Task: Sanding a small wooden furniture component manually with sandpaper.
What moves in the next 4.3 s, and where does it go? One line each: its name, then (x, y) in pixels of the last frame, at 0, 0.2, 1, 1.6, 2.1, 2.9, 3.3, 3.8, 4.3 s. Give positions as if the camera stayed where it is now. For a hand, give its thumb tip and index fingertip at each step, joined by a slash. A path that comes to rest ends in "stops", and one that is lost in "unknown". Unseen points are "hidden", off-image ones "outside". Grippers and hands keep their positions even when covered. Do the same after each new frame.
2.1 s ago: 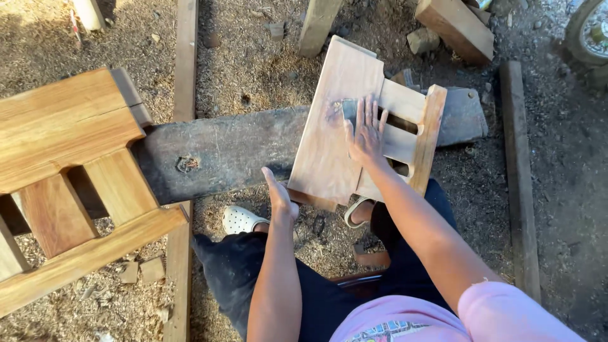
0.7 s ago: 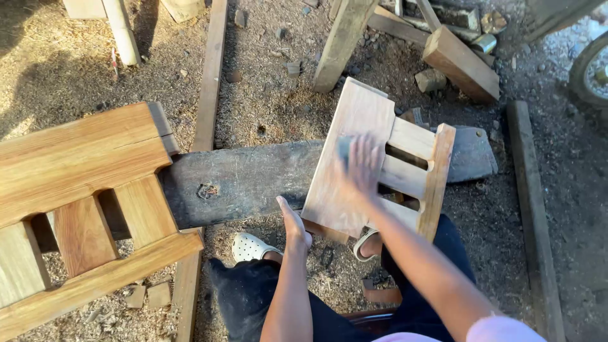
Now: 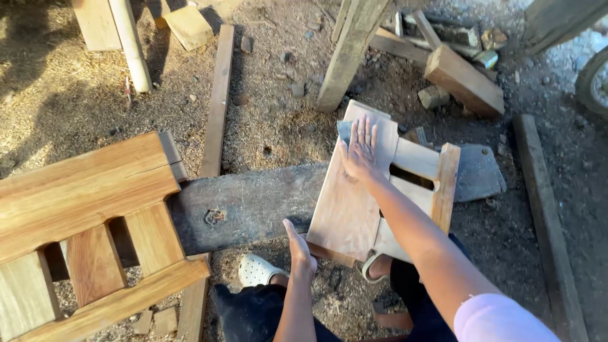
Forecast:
pale slatted wooden panel: (380, 188) (382, 187) (378, 199) (380, 197) (379, 201) (375, 199) (378, 197) stops
folded gray sandpaper: (351, 132) (355, 139) (357, 119) (351, 210) (384, 133) (386, 136) (374, 188) (369, 181) (352, 176)
left hand: (283, 222)/(311, 228) (284, 221)/(290, 229) (285, 227)/(297, 232) (283, 227)/(295, 233) (282, 226)/(285, 237) (280, 224)/(283, 233) (280, 223)/(283, 230) (281, 223)/(284, 233) (292, 220)/(295, 227)
right hand: (341, 141)/(358, 119) (340, 148)/(344, 125) (341, 127)/(349, 106) (333, 225)/(342, 197) (364, 135)/(379, 118) (365, 138)/(388, 123) (344, 229)/(365, 201) (350, 186)/(373, 157) (332, 185)/(352, 158)

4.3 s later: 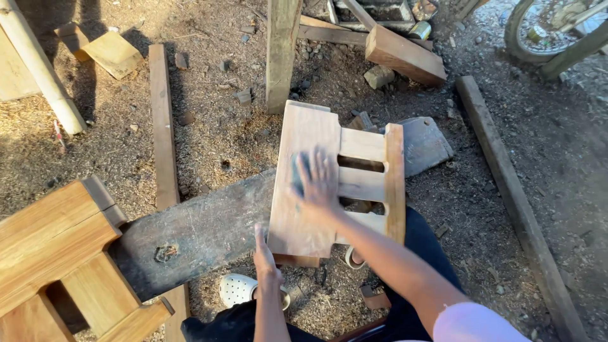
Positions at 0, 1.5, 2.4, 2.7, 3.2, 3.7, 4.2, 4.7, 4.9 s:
pale slatted wooden panel: (335, 181) (293, 186) (291, 198) (289, 195) stops
folded gray sandpaper: (305, 171) (319, 201) (358, 191) (336, 118) (357, 203) (335, 113) (358, 200) (337, 117) (337, 120)
left hand: (257, 228)/(265, 233) (278, 206)/(255, 197) (288, 194)/(267, 171) (286, 194)/(263, 172) stops
right hand: (287, 184)/(301, 153) (314, 224)/(310, 197) (337, 204)/(346, 176) (321, 132)/(327, 109) (339, 220)/(346, 190) (318, 125)/(323, 102) (338, 218)/(343, 188) (322, 128)/(322, 106) (324, 134)/(323, 112)

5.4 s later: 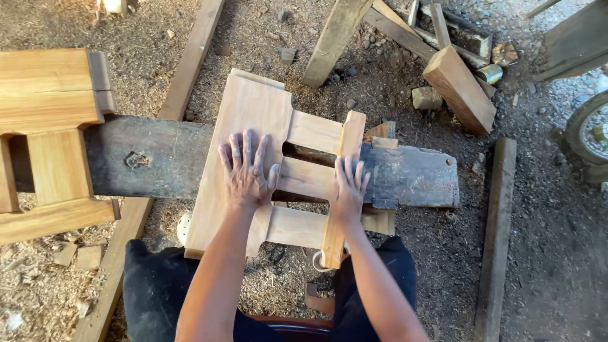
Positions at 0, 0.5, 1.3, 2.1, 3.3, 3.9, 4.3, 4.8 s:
folded gray sandpaper: (351, 174) (353, 126) (358, 116) (357, 116) (348, 166) (345, 187) (347, 168) (335, 230)
right hand: (334, 178)/(339, 158) (340, 134)/(353, 111) (345, 121)/(365, 101) (345, 120)/(362, 100) (336, 174)/(353, 153) (334, 191)/(351, 170) (335, 176)/(352, 155) (324, 236)/(339, 215)

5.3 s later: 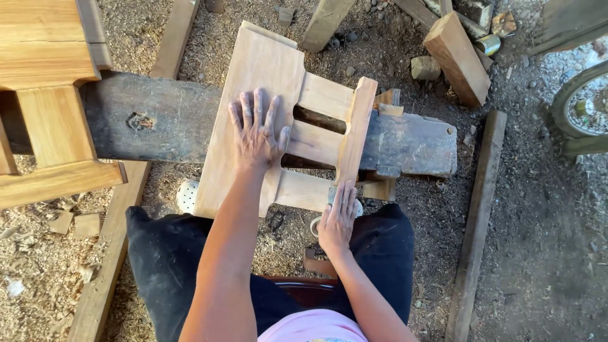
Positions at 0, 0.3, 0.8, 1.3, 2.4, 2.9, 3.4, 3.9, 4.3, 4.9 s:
folded gray sandpaper: (340, 198) (344, 177) (349, 150) (358, 58) (369, 82) (340, 171) (362, 115) (358, 115) (344, 166) (369, 78)
right hand: (327, 205)/(345, 183) (334, 187)/(349, 165) (339, 157)/(352, 135) (343, 61)/(358, 39) (352, 85)/(373, 67) (322, 175)/(348, 153) (345, 116)/(368, 97) (337, 122)/(361, 99) (326, 174)/(348, 147) (349, 84)/(372, 65)

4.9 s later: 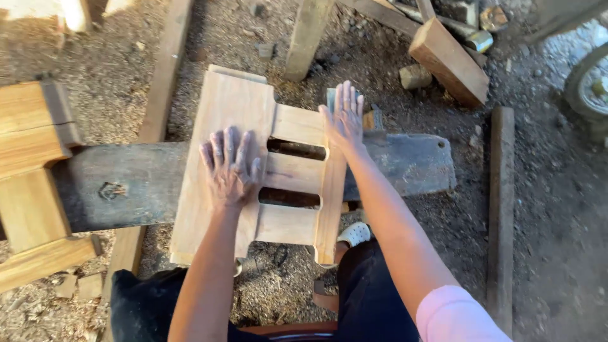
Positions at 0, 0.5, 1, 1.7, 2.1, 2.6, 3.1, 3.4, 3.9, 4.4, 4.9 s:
pale slatted wooden panel: (259, 168) (261, 168) (259, 169) (263, 176) (264, 182) (278, 180) (280, 176) (279, 180) (270, 172) (268, 167) (266, 163)
folded gray sandpaper: (340, 101) (321, 213) (339, 125) (326, 189) (343, 123) (340, 133) (345, 120) (347, 112) (341, 146) (335, 169) (332, 96)
left hand: (258, 162)/(246, 133) (260, 162)/(249, 134) (262, 163)/(247, 131) (263, 165)/(248, 134) (264, 166)/(249, 135) (269, 164)/(251, 134) (274, 162)/(254, 134) (273, 165)/(249, 136) (267, 160)/(248, 133) stops
right hand: (321, 110)/(342, 87) (300, 225)/(325, 194) (317, 133)/(342, 107) (305, 201)/(329, 172) (321, 130)/(346, 105) (320, 140)/(342, 119) unknown

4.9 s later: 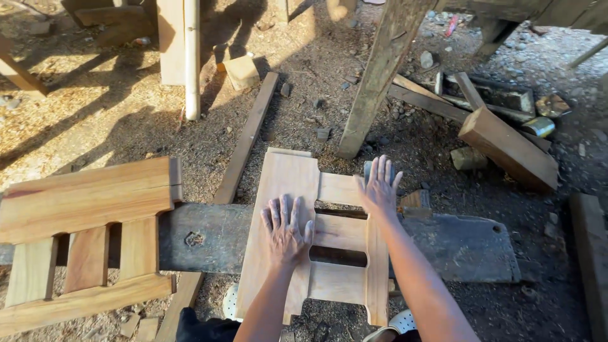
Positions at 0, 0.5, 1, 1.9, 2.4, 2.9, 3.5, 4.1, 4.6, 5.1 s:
folded gray sandpaper: (376, 173) (370, 283) (371, 177) (377, 254) (387, 162) (377, 290) (385, 167) (383, 251) (385, 225) (382, 237)
right hand: (355, 178)/(378, 158) (351, 291)/(374, 264) (352, 182)/(372, 161) (357, 261)/(381, 236) (368, 164)/(389, 148) (355, 300)/(377, 270) (369, 170)/(387, 152) (364, 264)/(384, 235) (364, 237)/(388, 213) (358, 247)/(383, 222)

